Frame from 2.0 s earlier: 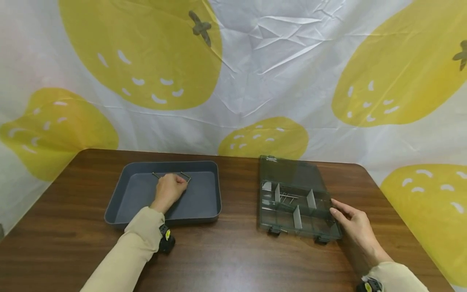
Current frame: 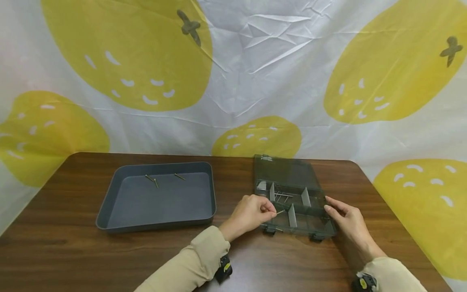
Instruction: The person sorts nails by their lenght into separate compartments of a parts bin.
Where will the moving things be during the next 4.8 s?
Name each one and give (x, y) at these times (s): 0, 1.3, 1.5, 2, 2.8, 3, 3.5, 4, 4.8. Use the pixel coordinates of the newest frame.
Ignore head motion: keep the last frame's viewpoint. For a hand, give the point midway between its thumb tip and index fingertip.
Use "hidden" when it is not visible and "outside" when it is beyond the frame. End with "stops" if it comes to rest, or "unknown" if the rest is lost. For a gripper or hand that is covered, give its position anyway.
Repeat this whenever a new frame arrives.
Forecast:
brass nail: (279, 213) (271, 223) stops
left hand: (275, 210) (268, 208) (255, 201) (204, 182) (164, 181) stops

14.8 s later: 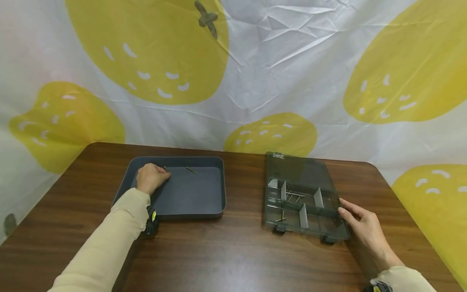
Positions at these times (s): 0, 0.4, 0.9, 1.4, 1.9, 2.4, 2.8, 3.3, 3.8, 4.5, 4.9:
brass nail: (166, 169) (166, 168) (167, 168) (167, 166) (189, 162) (240, 178) (269, 202) (291, 211) (294, 213) (292, 221) (292, 221)
left hand: (174, 174) (173, 174) (172, 174) (173, 171) (193, 166) (239, 183) (267, 202) (287, 211) (290, 213) (286, 210) (247, 185)

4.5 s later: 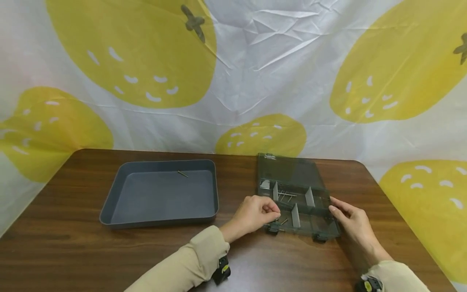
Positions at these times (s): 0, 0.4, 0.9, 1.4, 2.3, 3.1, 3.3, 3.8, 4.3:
left hand: (278, 210) (239, 187) (195, 172) (185, 170) (185, 170) (185, 174) (185, 174) (191, 169) unknown

